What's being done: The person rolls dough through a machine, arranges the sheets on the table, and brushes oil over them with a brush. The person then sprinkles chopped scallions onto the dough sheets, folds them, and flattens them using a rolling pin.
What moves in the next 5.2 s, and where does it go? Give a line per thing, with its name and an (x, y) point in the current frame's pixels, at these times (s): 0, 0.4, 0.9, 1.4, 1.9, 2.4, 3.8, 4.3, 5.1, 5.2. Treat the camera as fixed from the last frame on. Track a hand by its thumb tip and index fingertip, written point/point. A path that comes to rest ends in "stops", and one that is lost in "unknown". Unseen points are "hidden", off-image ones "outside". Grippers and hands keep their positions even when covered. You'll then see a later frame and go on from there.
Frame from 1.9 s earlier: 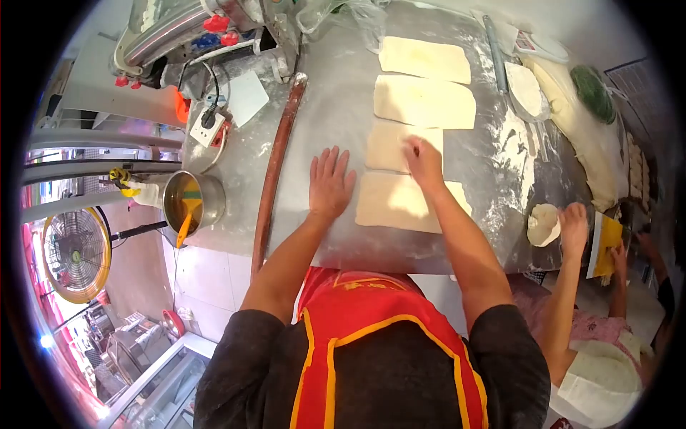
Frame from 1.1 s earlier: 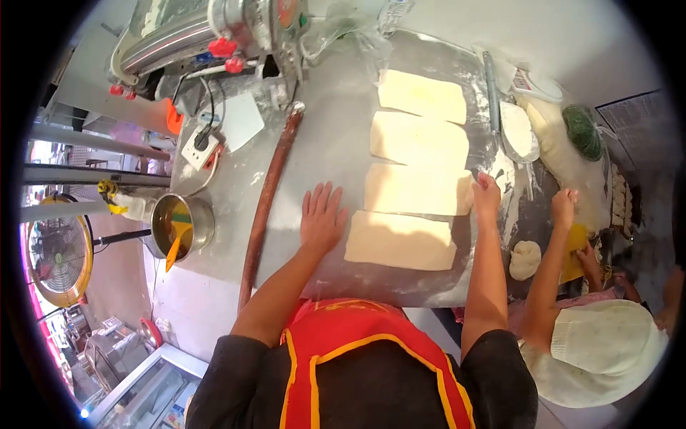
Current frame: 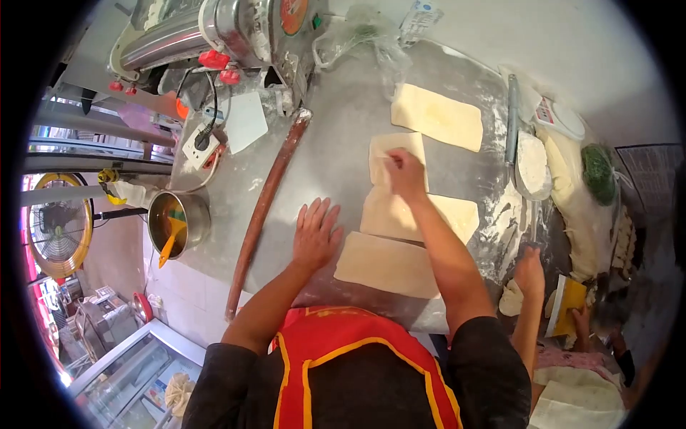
rectangular dough sheet: (437, 117) (437, 117) (417, 108) (413, 103) (432, 113) (425, 112) stops
rectangular dough sheet: (396, 158) (425, 165) stops
metal flour scoop: (533, 167) (533, 167) (533, 167) (533, 167) (533, 167) (533, 167) (490, 104) (509, 111) (509, 123) (511, 118)
right hand: (391, 158)/(392, 155) (480, 140)/(489, 137) (419, 111)/(422, 112) (405, 104)/(405, 104) (472, 103)/(473, 101) (495, 132)/(510, 124) (507, 134)/(501, 131) (539, 118)/(533, 120) (525, 100)/(520, 94) (525, 93)/(523, 84)

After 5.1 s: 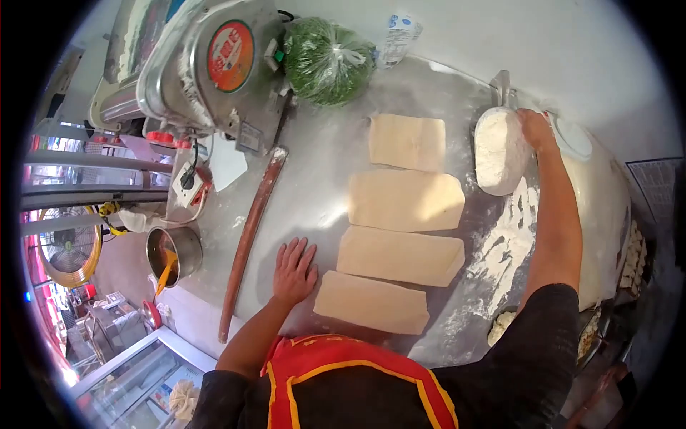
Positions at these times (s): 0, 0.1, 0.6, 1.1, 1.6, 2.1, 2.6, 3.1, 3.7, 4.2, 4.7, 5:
rectangular dough sheet: (407, 143) (407, 143) (398, 143) (413, 129) (418, 143) (419, 140) (406, 204) (403, 202) (406, 141) stops
rectangular dough sheet: (401, 255) (401, 255) (401, 255) (401, 255) (401, 255) (401, 255) (401, 255) (401, 255) (401, 255) (401, 255) (400, 255) (410, 241)
left hand: (313, 267)/(313, 246) (313, 267)/(312, 247) (312, 273)/(307, 253) (312, 271)/(309, 252) (360, 153)/(355, 147) (377, 140)/(380, 134) (358, 205)/(363, 204) (350, 209)/(360, 205) (363, 138)/(363, 139) (345, 224)/(339, 215) (365, 242)/(356, 239) (355, 231)/(360, 226)
right hand: (523, 119)/(518, 111) (522, 112)/(520, 101) (415, 145)/(437, 131) (449, 125)/(456, 119) (458, 129)/(459, 125) (474, 150)/(467, 141) (457, 207)/(448, 203) (454, 211)/(443, 208) (445, 141)/(447, 136) (468, 247)/(473, 238) (449, 246)/(449, 245) (479, 245)/(474, 237)

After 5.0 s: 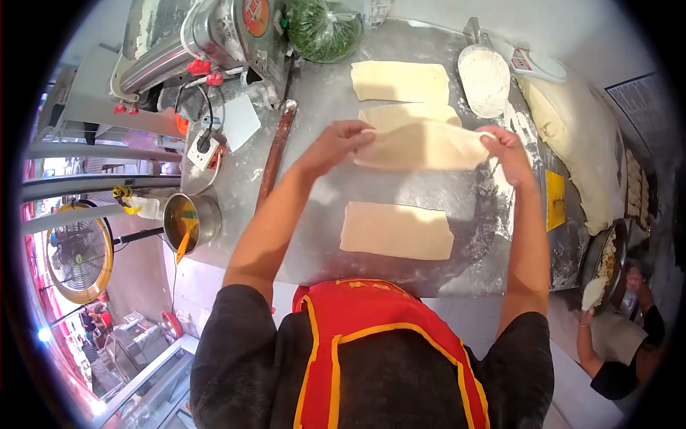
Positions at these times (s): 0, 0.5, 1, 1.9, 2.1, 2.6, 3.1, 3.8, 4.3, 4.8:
rectangular dough sheet: (421, 147) (410, 130) (403, 78) (406, 185) (406, 185) (405, 178) stops
rectangular dough sheet: (397, 231) (397, 231) (397, 231) (397, 231) (397, 231) (397, 230) (400, 228) (404, 83) (415, 68) (416, 115)
left hand: (372, 137)/(375, 138) (369, 125)/(369, 122) (357, 75)/(357, 74) (359, 161)/(360, 164) (360, 173)/(355, 174) (348, 204)/(341, 199) (362, 207)/(363, 207) (360, 89)/(364, 85) (362, 62)/(363, 62) (368, 102)/(368, 101)
right hand: (482, 139)/(476, 134) (454, 122)/(449, 119) (454, 86)/(450, 83) (461, 170)/(460, 170) (450, 183)/(452, 177) (442, 219)/(449, 212) (448, 214)/(446, 207) (443, 104)/(439, 100) (476, 82)/(472, 79) (472, 114)/(469, 113)

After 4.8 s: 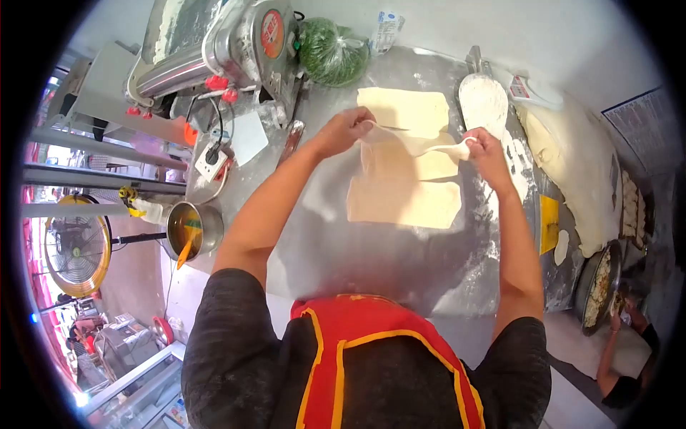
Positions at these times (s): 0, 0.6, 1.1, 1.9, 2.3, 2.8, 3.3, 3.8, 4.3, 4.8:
rectangular dough sheet: (416, 143) (397, 251) stops
left hand: (372, 128)/(372, 127) (351, 231)/(349, 229) (346, 238)/(338, 236) (322, 200)/(314, 190) stops
right hand: (469, 143)/(466, 141) (442, 244)/(444, 241) (449, 242)/(455, 235) (425, 69)/(426, 61) (395, 30)/(394, 24) (391, 23)/(385, 24) (387, 23)/(385, 22) (434, 101)/(429, 99) (446, 104)/(443, 101) (462, 137)/(462, 134)

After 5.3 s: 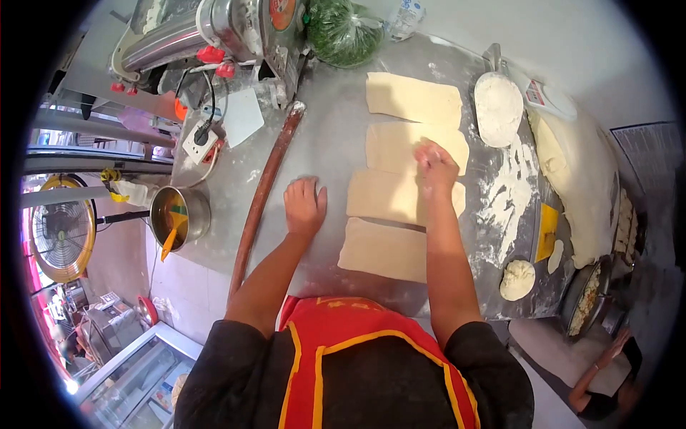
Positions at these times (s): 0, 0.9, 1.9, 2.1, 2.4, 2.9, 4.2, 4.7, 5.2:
full knotted bag of scallions: (343, 32) (343, 32) (343, 32) (343, 32) (343, 32) (343, 32) (343, 32) (352, 37) (438, 57)
right hand: (427, 149)/(427, 144) (438, 224)/(436, 217) (435, 263)/(433, 258) (454, 234)/(451, 229) (446, 214)/(446, 208) (443, 262)/(439, 258) outside (351, 12)/(358, 9) (444, 16)/(445, 22)

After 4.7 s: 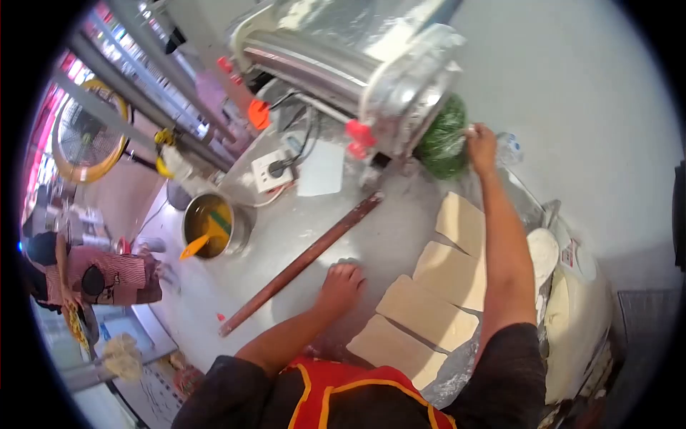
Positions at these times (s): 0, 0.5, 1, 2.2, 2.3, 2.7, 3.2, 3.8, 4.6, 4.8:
full knotted bag of scallions: (445, 139) (512, 206) (542, 224) (450, 140) stops
nearly empty clear scallion bag: hidden (454, 134) (461, 141) (461, 169) (455, 173) (465, 186) (394, 256) (286, 243) (298, 216) (304, 214)
left hand: (363, 282)/(361, 272) (364, 282)/(364, 271) (455, 179)/(452, 175) (508, 193)/(505, 187) (495, 199)/(498, 187) (440, 218)/(449, 207) (371, 278)/(377, 276) (232, 239)/(237, 235) (250, 239)/(257, 223) (250, 238)/(257, 222)
right hand: (465, 130)/(472, 128) (543, 188)/(541, 193) (573, 222)/(571, 225) (506, 161)/(499, 162) (495, 157)/(491, 156) (510, 186)/(506, 181) (412, 260)/(427, 259) (340, 226)/(368, 207) (294, 204)/(301, 192) (312, 202)/(315, 193)

